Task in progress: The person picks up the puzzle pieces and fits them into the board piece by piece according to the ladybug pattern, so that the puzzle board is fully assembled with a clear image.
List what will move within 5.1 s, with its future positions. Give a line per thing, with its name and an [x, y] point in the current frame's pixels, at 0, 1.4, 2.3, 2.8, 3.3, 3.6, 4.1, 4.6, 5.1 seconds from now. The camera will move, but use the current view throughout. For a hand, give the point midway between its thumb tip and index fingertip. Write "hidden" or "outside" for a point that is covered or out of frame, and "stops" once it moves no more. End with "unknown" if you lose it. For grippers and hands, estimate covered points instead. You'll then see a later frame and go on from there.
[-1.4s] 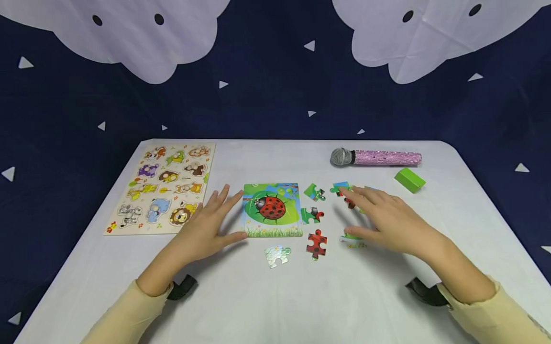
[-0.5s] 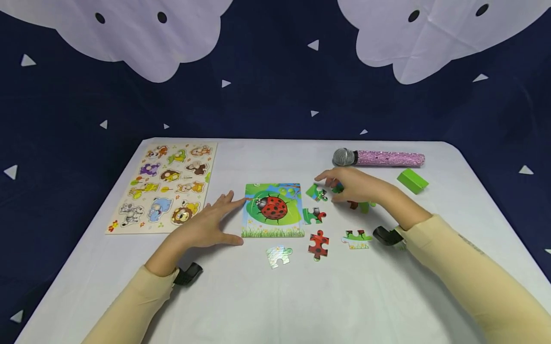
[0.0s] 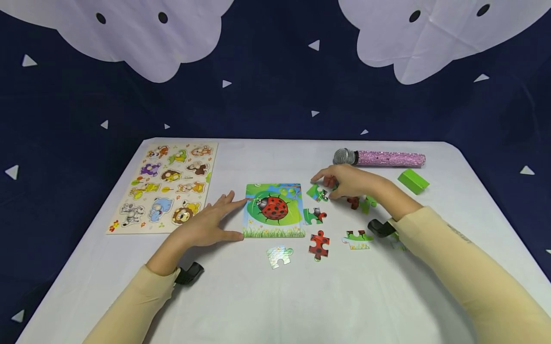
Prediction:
green corner puzzle piece with ladybug eye: [318, 193] [318, 194] [319, 193] [302, 196] [279, 194] [268, 193] [261, 194] [258, 194] [257, 193]
right hand: [321, 190] [325, 193] [327, 193] [310, 193] [289, 194] [277, 194] [270, 196] [267, 196] [265, 197]

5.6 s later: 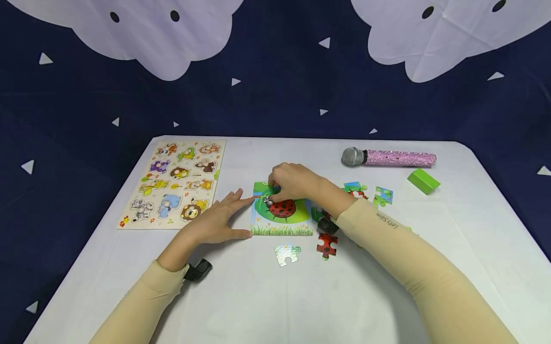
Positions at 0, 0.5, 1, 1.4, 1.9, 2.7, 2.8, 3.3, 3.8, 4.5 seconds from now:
right hand: [271, 195] [271, 195] [271, 195] [270, 195] [305, 178] [353, 182] [354, 183] stops

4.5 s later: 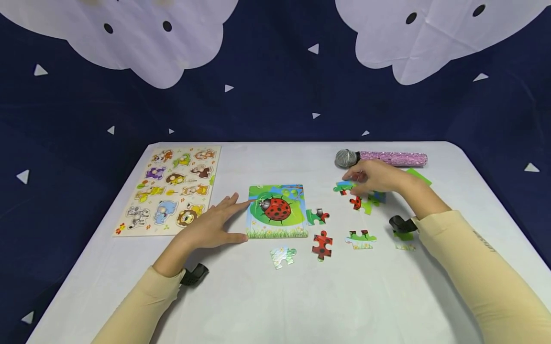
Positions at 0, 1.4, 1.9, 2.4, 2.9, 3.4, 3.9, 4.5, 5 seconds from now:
blue, green and red edge puzzle piece: [345, 187] [346, 189] [346, 190] [346, 189] [341, 186] [316, 186] [291, 191] [279, 194] [278, 194]
right hand: [348, 188] [349, 192] [349, 193] [349, 194] [344, 190] [321, 187] [293, 193] [279, 196] [278, 197]

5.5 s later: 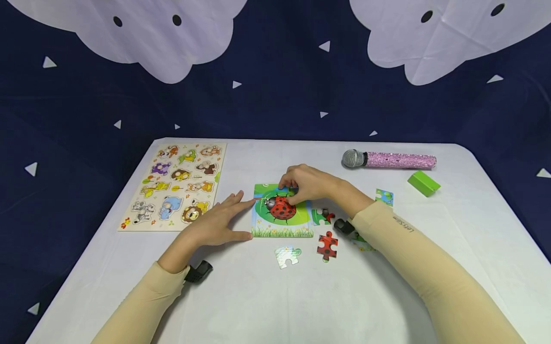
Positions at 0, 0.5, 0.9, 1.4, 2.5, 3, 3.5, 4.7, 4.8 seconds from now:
right hand: [284, 196] [283, 197] [282, 196] [298, 189] [358, 187] [376, 193] [383, 201] [387, 200] [387, 200]

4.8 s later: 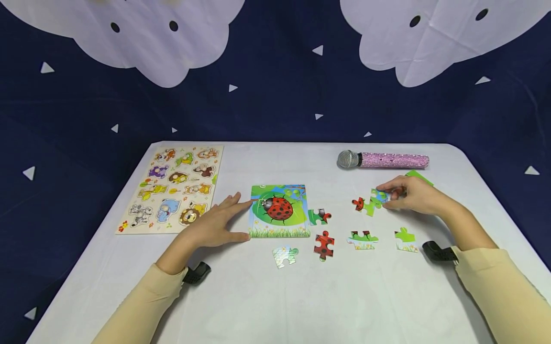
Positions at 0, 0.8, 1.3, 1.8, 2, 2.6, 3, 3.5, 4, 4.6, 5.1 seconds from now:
blue corner puzzle piece with green leaves: [379, 197] [373, 192] [355, 188] [329, 187] [324, 186] [308, 189] [302, 190] [297, 192] stops
right hand: [382, 199] [377, 194] [359, 189] [334, 188] [327, 187] [310, 190] [305, 191] [299, 194] stops

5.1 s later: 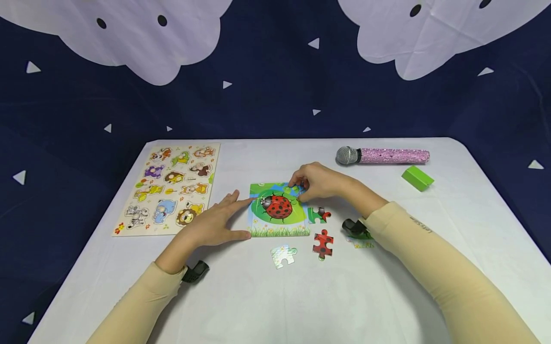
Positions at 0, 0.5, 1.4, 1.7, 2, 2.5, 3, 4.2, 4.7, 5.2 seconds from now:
right hand: [296, 196] [295, 195] [295, 195] [295, 195] [295, 195] [295, 196] [309, 195] [326, 210] [327, 214] [322, 217]

